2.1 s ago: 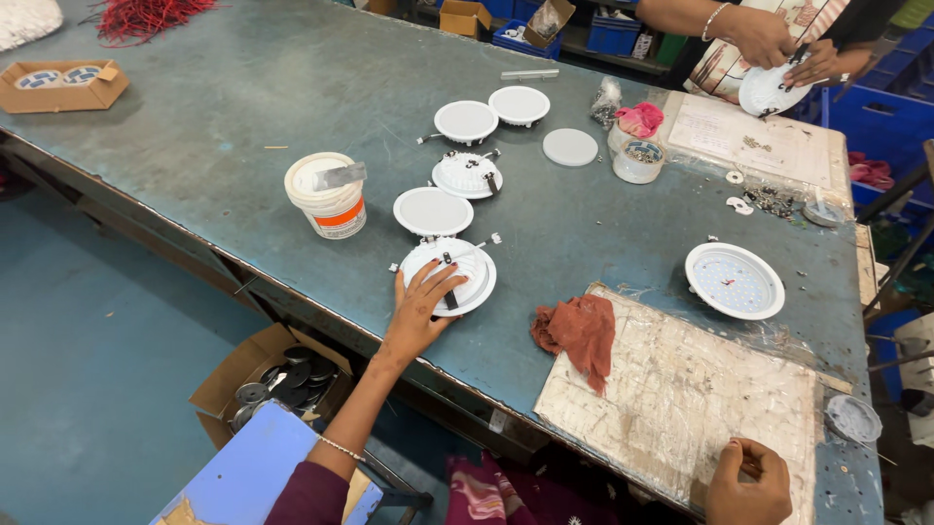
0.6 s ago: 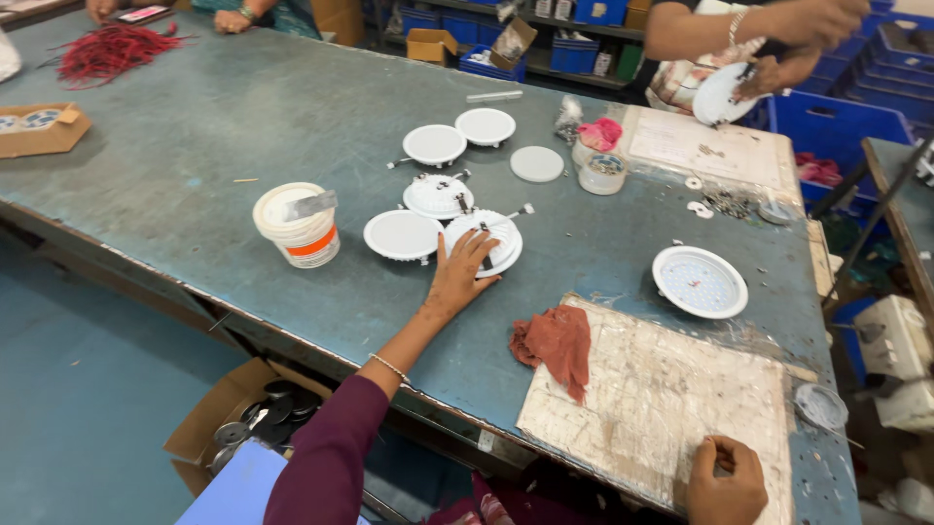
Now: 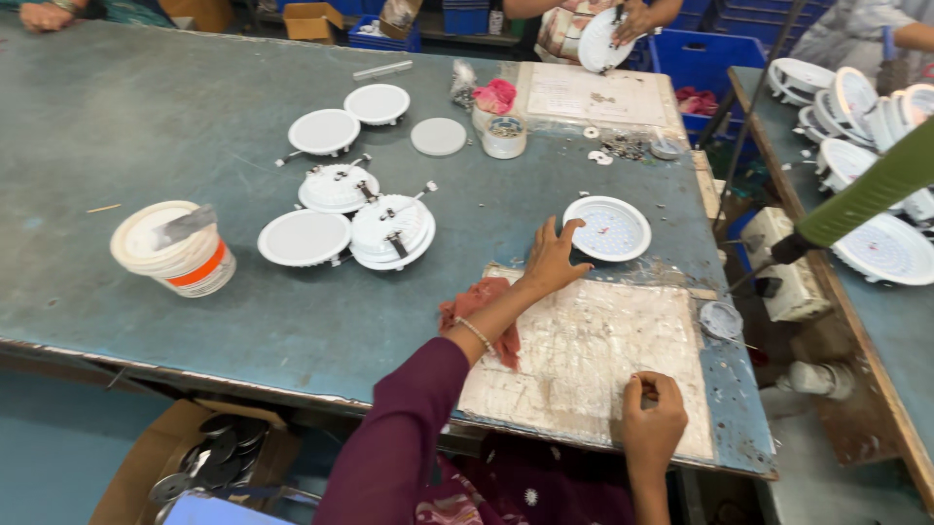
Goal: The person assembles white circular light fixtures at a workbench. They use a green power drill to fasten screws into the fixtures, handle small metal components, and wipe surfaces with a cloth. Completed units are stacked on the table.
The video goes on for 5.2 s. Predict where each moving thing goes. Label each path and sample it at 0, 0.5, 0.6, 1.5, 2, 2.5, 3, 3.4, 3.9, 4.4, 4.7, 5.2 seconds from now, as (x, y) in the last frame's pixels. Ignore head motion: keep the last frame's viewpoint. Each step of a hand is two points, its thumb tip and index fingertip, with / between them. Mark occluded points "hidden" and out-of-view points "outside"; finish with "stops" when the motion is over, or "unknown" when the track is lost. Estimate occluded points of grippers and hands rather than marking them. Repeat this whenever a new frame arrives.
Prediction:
white round LED light housing: (606, 229) (607, 211) (606, 220) (588, 345) (600, 363) (598, 361) (587, 363) (584, 368) (596, 364) (585, 365) stops
rust-red cloth: (482, 314) (482, 314) (482, 314) (482, 314) (496, 312) (589, 362) (610, 339) (590, 326) (638, 323) (632, 335) (588, 334) (581, 340)
left hand: (590, 264)/(582, 223) (592, 226)/(580, 215) (578, 229)/(573, 226) (587, 381)/(577, 365) (496, 316)/(489, 286) (551, 357)/(561, 363) (563, 335)/(562, 326) (563, 334)/(569, 325) (563, 328)/(568, 320) (575, 345)/(576, 310) (571, 344)/(568, 332) (556, 333)/(549, 333)
right hand: (635, 378)/(638, 376) (634, 376)/(635, 376) (637, 374)/(639, 374) (641, 382)/(616, 370) (650, 404)/(650, 389) (598, 387)/(603, 357) (608, 355)/(624, 332) (597, 341)/(606, 309) (657, 320)/(646, 307) (644, 330)/(630, 325) (607, 320)/(590, 320) (616, 320)/(592, 320)

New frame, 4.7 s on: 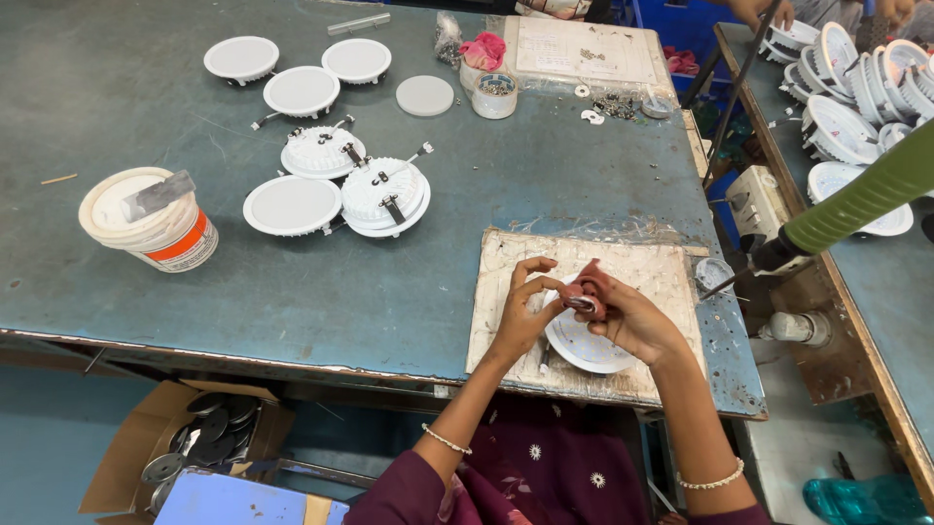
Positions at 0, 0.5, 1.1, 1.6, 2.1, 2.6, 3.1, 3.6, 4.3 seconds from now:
rust-red cloth: (587, 293) (580, 299) (580, 289) (549, 267) (527, 277) (503, 278) (492, 281) (485, 293) (507, 297)
left hand: (570, 304)/(566, 292) (553, 294)/(547, 294) (550, 289)/(547, 284) (506, 266)/(543, 265) (467, 262)/(507, 232) (467, 267)/(479, 234) (454, 267)/(471, 232) (468, 273)/(484, 244) (499, 275)/(511, 261)
right hand: (602, 279)/(586, 280) (613, 279)/(589, 280) (586, 298)/(589, 279) (547, 283)/(555, 264) (522, 299)/(520, 280) (503, 293)/(504, 276) (493, 290)/(500, 276) (483, 315)/(480, 299) (502, 312)/(500, 301)

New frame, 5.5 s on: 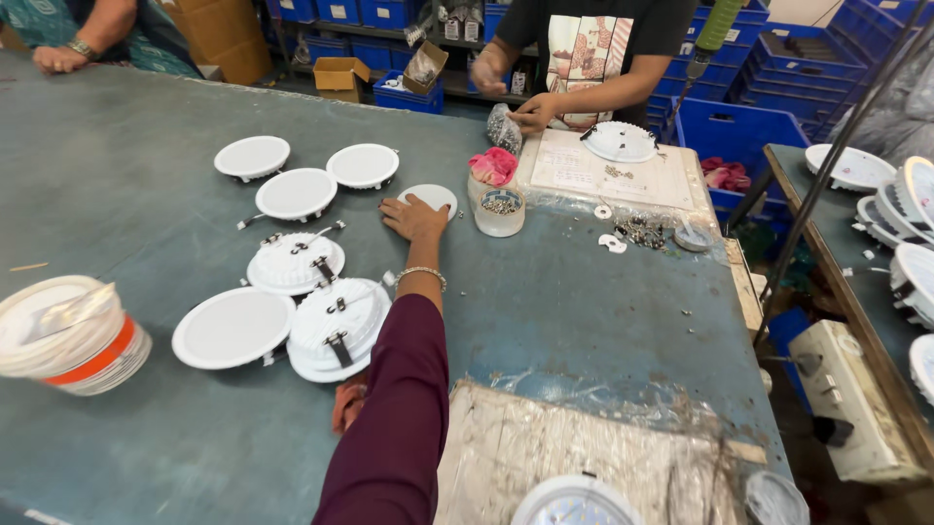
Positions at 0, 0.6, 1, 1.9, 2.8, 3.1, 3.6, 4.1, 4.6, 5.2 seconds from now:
white round LED light housing: (576, 508) (576, 508) (576, 508) (592, 476) outside (561, 516) (551, 510) (539, 497) (543, 516) outside
frosted white diffuser disc: (429, 201) (487, 179) outside outside outside outside outside outside hidden hidden
left hand: (454, 200)/(396, 185) (518, 178)/(457, 171) outside/(515, 434) (591, 453)/(583, 432) outside outside/(574, 523) outside/(573, 502) (532, 504)/(540, 458) outside/(555, 495) outside/(546, 524)
right hand: (690, 505)/(697, 500) (699, 506)/(717, 493) outside outside outside outside outside outside/(599, 523) outside outside

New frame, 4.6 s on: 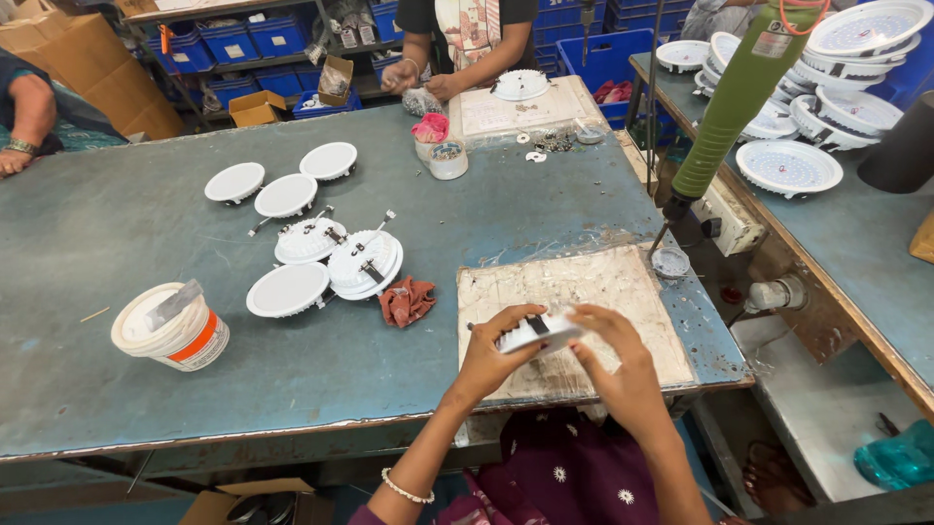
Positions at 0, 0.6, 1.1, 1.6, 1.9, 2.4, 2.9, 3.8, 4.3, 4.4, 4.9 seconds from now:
white round LED light housing: (540, 334) (538, 356) (546, 365) (556, 364) (569, 375) (569, 375) (556, 369) (572, 360) (574, 352) stops
green power drill: (734, 105) (734, 105) (734, 105) (734, 105) (734, 105) (734, 105) (734, 105) (734, 105) (747, 171) (757, 170) (727, 248)
left hand: (542, 344)/(540, 307) (556, 373)/(537, 318) (556, 383)/(537, 343) (563, 382)/(569, 346) (574, 395)/(584, 365) (574, 392)/(583, 362) (573, 383)/(576, 347) (589, 376)/(598, 338) (587, 370)/(593, 331) stops
right hand: (572, 350)/(576, 313) (550, 347)/(552, 342) (551, 325)/(571, 350) (568, 312)/(567, 341) (589, 288)/(586, 281) (560, 297)/(566, 292) (600, 365)/(591, 365) (605, 362)/(610, 356) (775, 118)/(755, 111) (807, 121)/(777, 120) (816, 188)/(777, 213)

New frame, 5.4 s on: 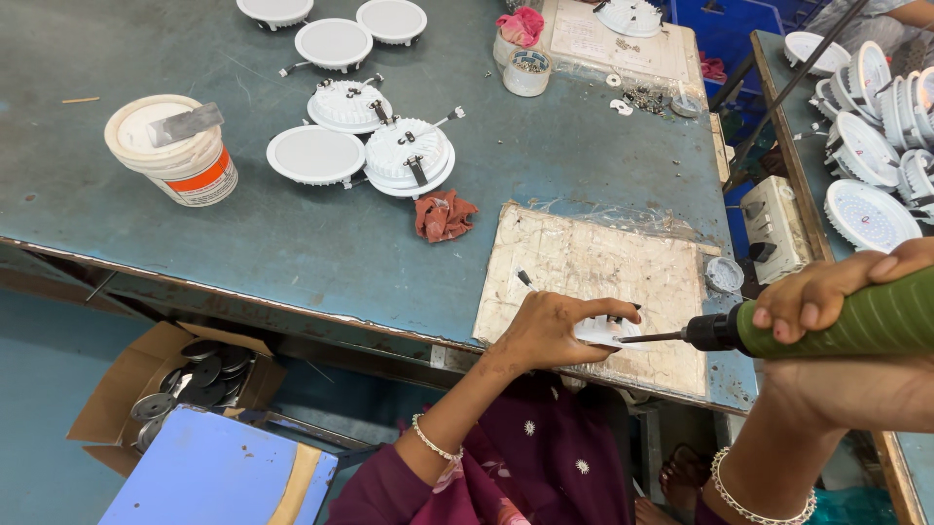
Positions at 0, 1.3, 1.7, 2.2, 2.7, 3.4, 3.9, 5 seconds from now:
white round LED light housing: (607, 331) (604, 319) (573, 299) (602, 321) (600, 348) (599, 357) (605, 364) (597, 345)
frosted white diffuser disc: hidden hidden (576, 300) (598, 324) hidden hidden hidden hidden
green power drill: (846, 319) (820, 312) (853, 232) stops
left hand: (604, 348)/(634, 317) (609, 338)/(630, 301) (559, 283)/(550, 253) (593, 334)/(555, 266) (594, 365)/(602, 311) (599, 372)/(616, 332) (620, 385)/(636, 365) (590, 363)/(603, 330)
right hand: outside/(862, 304) outside/(851, 286) (900, 240)/(874, 228) (624, 349)/(650, 319) (602, 373)/(611, 325) (627, 314)/(618, 348) (636, 272)/(632, 265) (668, 281)/(664, 273)

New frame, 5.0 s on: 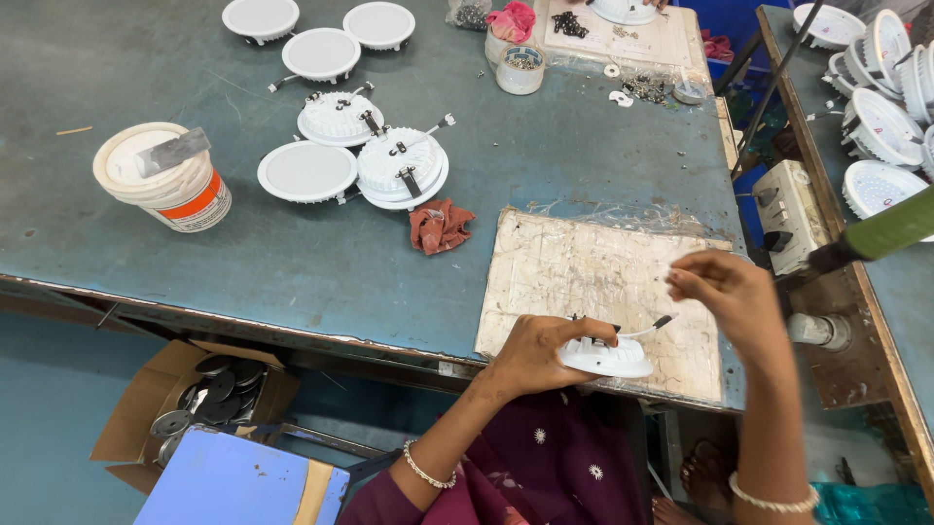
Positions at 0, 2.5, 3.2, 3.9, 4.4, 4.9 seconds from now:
white round LED light housing: (606, 353) (635, 342) (635, 337) (633, 332) (618, 323) (484, 272)
green power drill: (890, 227) (826, 348) (823, 330) (814, 346) (850, 302) (817, 259)
left hand: (600, 371)/(611, 337) (650, 364)/(658, 318) (652, 365)/(659, 317) (649, 358)/(652, 315) (636, 345)/(635, 294) (452, 252)/(448, 244)
right hand: (679, 279)/(674, 271) (914, 365)/(879, 355) (933, 352)/(881, 344) outside/(877, 351) (914, 289)/(887, 285) (835, 271)/(841, 269)

